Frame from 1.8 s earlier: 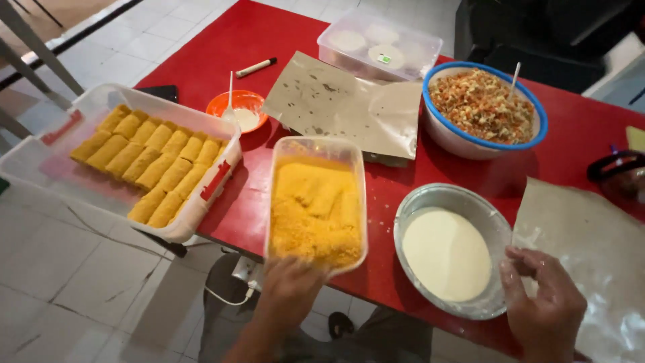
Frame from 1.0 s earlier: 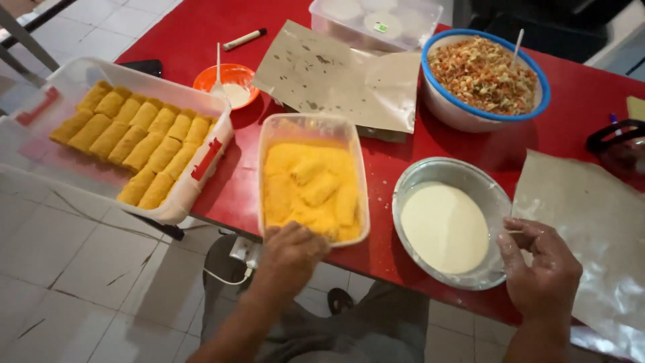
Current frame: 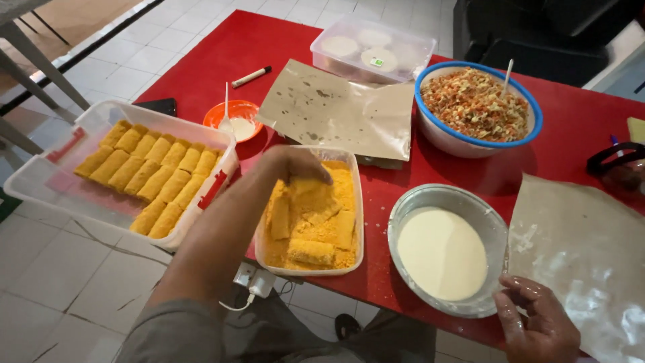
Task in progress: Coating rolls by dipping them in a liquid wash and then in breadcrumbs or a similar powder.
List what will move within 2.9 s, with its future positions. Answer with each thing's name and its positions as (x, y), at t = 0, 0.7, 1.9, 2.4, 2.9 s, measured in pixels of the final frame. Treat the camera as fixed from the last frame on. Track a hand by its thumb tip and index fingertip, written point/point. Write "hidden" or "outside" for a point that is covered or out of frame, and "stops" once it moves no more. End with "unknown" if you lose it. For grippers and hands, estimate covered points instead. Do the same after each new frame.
breaded roll: (310, 189) (301, 192) (89, 208) (111, 203) (100, 199)
left hand: (333, 182)/(321, 179) (313, 200)/(315, 184) (127, 207)/(120, 196) (126, 221)/(129, 202) (130, 185)/(126, 186)

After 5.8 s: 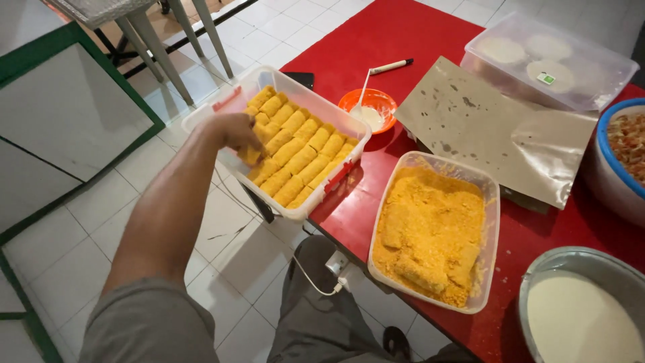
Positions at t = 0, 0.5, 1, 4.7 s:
breaded roll: (463, 262) (463, 262) (463, 262) (236, 149)
left hand: (265, 155)/(259, 136) (252, 178)/(248, 157) (251, 145)/(244, 141) (233, 160)/(225, 155)

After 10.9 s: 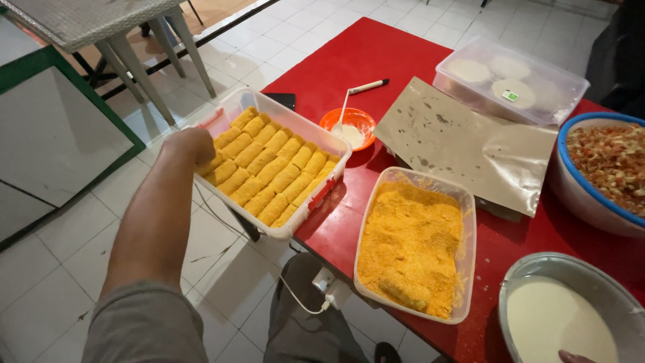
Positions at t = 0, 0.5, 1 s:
left hand: (204, 163)/(204, 159) (220, 163)/(214, 163) (237, 161)/(236, 155)

